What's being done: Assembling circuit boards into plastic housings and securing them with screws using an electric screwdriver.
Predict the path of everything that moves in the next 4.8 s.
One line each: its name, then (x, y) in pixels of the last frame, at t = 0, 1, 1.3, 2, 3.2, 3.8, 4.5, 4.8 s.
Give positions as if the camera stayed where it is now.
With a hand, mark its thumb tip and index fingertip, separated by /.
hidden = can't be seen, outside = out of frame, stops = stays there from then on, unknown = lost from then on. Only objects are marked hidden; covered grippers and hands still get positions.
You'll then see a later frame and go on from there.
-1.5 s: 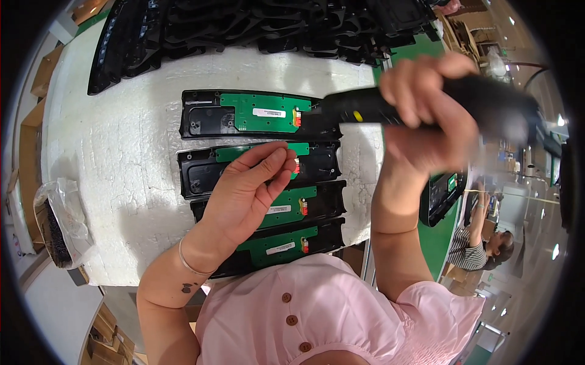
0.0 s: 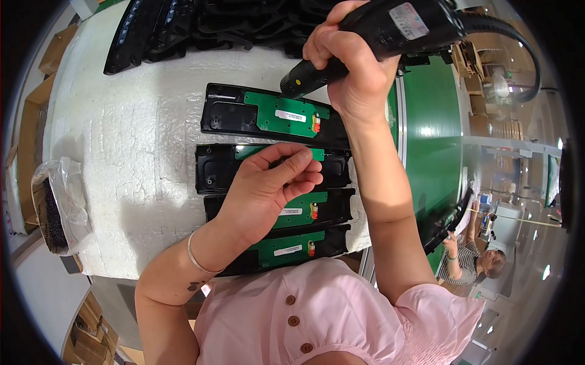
black electric screwdriver: (375, 38) (445, 150) (390, 79) (371, 80) (327, 20) (438, 168) (396, 166) (382, 153)
handful of small black screws: hidden (294, 168) (285, 191) hidden (253, 177) (267, 208) (282, 239) (268, 226)
left hand: (301, 153)/(312, 150) (278, 133)/(308, 138) (288, 164)/(310, 162) (252, 151)/(265, 146) (273, 168)/(288, 172) (245, 154)/(259, 148) (285, 213)/(307, 212) (289, 221)/(301, 218)
right hand: (332, 29)/(341, 12) (456, 165)/(487, 112) (344, 82)/(340, 42) (326, 92)/(330, 59) (288, 25)/(284, 6) (454, 186)/(491, 142) (355, 161)/(365, 119) (331, 153)/(340, 122)

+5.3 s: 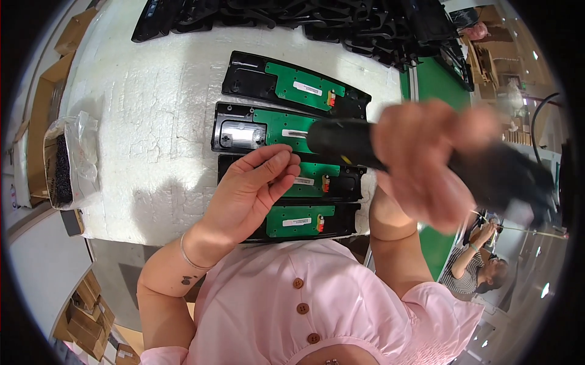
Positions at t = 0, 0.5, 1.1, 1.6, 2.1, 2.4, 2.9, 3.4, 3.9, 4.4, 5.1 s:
black electric screwdriver: (434, 160) (438, 187) (384, 85) (427, 140) (419, 169) (357, 65) (335, 54) (418, 203) (385, 143) (372, 132) (429, 221)
handful of small black screws: (284, 182) (290, 177) hidden hidden (277, 179) (273, 192) (276, 195) (278, 199) (280, 202) (265, 189) (280, 198)
left hand: (275, 154)/(288, 148) (282, 147)/(307, 149) (289, 167)/(304, 169) (270, 152)/(281, 147) (266, 144)/(298, 152) (271, 163)/(295, 160) (264, 161)/(277, 160) (257, 154)/(271, 154) (280, 169)/(306, 175) (286, 181)/(296, 176) (283, 168)/(301, 170)
right hand: (418, 163)/(454, 123) (440, 212)/(482, 176) (345, 84)/(349, 59) (416, 141)/(442, 95) (408, 175)/(452, 122) (305, 68)/(302, 32) (274, 72)/(278, 48) (441, 264)/(494, 225) (357, 139)/(364, 95) (317, 132)/(329, 102) (446, 270)/(483, 242)

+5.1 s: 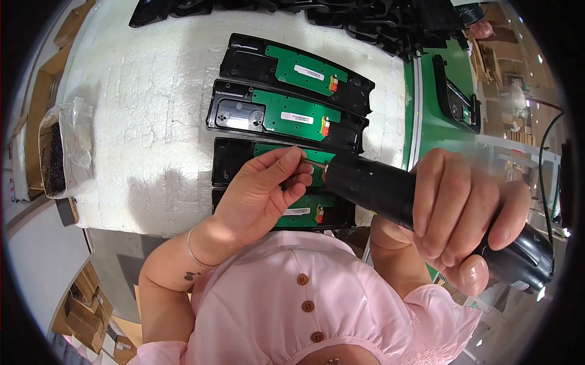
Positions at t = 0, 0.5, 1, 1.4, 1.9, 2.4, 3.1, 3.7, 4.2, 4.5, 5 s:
black electric screwdriver: (443, 212) (416, 138) (410, 130) (459, 205) (455, 188) (445, 155) (462, 194) (479, 208) (472, 208) (455, 149) (428, 107)
handful of small black screws: (280, 185) (291, 192) hidden hidden hidden hidden (267, 179) (295, 173) (316, 169) (321, 183) (297, 168)
left hand: (284, 152)/(303, 155) (294, 165)/(316, 165) (290, 160)/(302, 149) (290, 141)/(310, 148) (228, 143)/(247, 158) (69, 205)/(75, 199) (265, 143)/(283, 146) (315, 137)/(329, 132) (316, 137)/(333, 144) (326, 150)/(348, 157) (319, 163)/(326, 166)
right hand: (460, 266)/(500, 236) (385, 130)/(394, 99) (367, 127)/(391, 100) (481, 254)/(514, 220) (489, 224)/(513, 192) (469, 165)/(476, 143) (494, 216)/(509, 193) (496, 255)/(520, 230) (489, 255)/(515, 228) (447, 146)/(468, 120) (402, 99)/(409, 73)

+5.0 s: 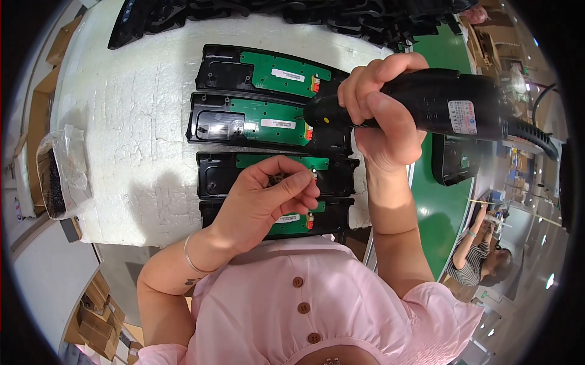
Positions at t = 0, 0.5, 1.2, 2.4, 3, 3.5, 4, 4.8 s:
black electric screwdriver: (409, 105) (441, 145) (453, 215) (432, 153) (458, 214) (468, 232) (455, 238) (430, 113)
handful of small black screws: (277, 179) (280, 179) (284, 180) (98, 245) (210, 182) (275, 176) (285, 172) (304, 196)
left hand: (299, 172)/(307, 174) (273, 150)/(290, 143) (278, 149)/(300, 155) (80, 229)/(85, 212) (196, 151)/(214, 157) (265, 138)/(285, 146) (276, 134)/(293, 146) (301, 163)/(332, 168)
right hand: (378, 98)/(384, 67) (423, 140)/(448, 104) (478, 269)/(514, 234) (471, 172)/(479, 139) (489, 252)/(520, 219) (491, 292)/(528, 249) (460, 306)/(502, 265) (411, 105)/(434, 73)

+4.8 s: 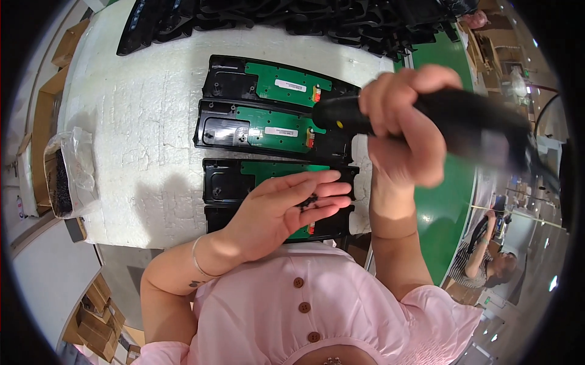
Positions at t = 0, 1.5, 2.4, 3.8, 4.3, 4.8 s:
black electric screwdriver: (425, 120) (448, 208) (427, 205) (436, 228) (441, 150) (433, 128)
handful of small black screws: (307, 201) hidden (294, 205) (293, 196) (297, 198) (283, 195)
left hand: (305, 169)/(335, 174) (285, 164)/(302, 156) (299, 176)/(321, 175) (289, 164)/(302, 173) (296, 174)/(318, 176) (301, 192)/(314, 185)
right hand: (408, 113)/(429, 83) (473, 259)/(508, 225) (420, 235)/(458, 202) (438, 304)/(481, 263) (429, 148)/(442, 114) (413, 118)/(418, 92)

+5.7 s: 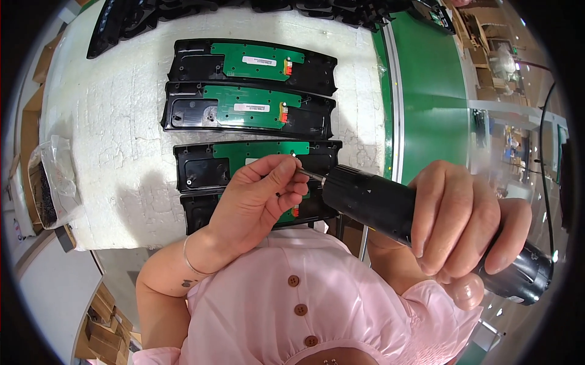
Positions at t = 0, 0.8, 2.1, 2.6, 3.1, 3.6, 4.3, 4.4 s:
black electric screwdriver: (441, 228) (419, 164) (403, 179) (385, 132) (412, 180) (430, 256) (402, 218) (392, 186)
handful of small black screws: hidden hidden (284, 206) (279, 204) (275, 202) (270, 200) (296, 209) (296, 214)
left hand: (279, 162)/(297, 164) (273, 148)/(284, 152) (285, 175)/(310, 180) (273, 189)/(287, 188) (276, 193)/(287, 185) (287, 196)/(299, 193) (287, 188)/(311, 191) (293, 189)/(318, 191)
right hand: (447, 303)/(489, 264) (401, 161)/(409, 124) (388, 186)/(408, 142) (350, 132)/(355, 98) (413, 195)/(440, 159) (461, 305)/(478, 286) (448, 250)/(456, 246) (401, 216)/(427, 181)

